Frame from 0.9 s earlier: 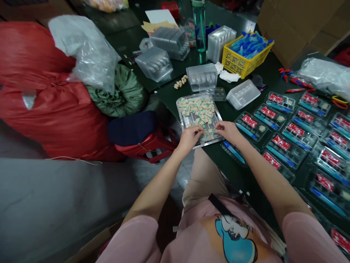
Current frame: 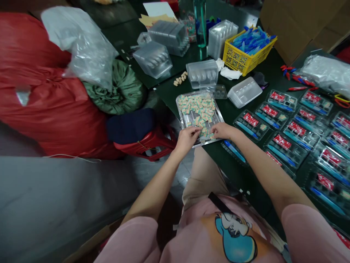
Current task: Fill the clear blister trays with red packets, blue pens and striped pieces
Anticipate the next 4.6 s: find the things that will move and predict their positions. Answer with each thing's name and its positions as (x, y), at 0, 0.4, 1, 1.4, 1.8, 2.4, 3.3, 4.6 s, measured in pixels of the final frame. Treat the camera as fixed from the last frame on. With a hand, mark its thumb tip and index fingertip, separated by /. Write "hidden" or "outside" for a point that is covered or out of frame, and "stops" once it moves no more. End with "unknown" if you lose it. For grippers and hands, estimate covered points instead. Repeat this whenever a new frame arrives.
small beige piece with green stripe: hidden hidden (211, 131) (210, 130) (208, 130) (224, 125) (323, 133) (311, 132)
left hand: (199, 132)/(203, 130) (203, 137)/(205, 133) (212, 135)/(210, 129) (211, 134)/(209, 128) (210, 133)/(208, 126) (223, 128)/(219, 126) (257, 141)/(250, 137) (249, 138)/(243, 135)
right hand: (213, 138)/(212, 136) (213, 136)/(212, 135) (213, 132)/(213, 131) (213, 130)/(212, 131) (211, 132)/(211, 130) (226, 128)/(223, 125) (324, 135)/(319, 133) (314, 135)/(308, 133)

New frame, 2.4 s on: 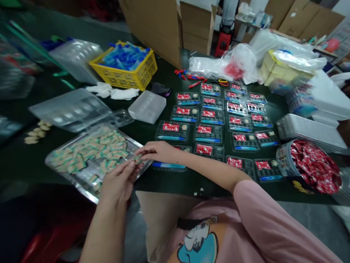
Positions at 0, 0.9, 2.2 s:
small beige piece with green stripe: (137, 158) (224, 111) (219, 114)
left hand: (137, 161)/(133, 161) (173, 152)/(170, 151) (167, 153)/(164, 152)
right hand: (140, 160)/(133, 159) (224, 112)/(223, 112) (222, 115)/(219, 115)

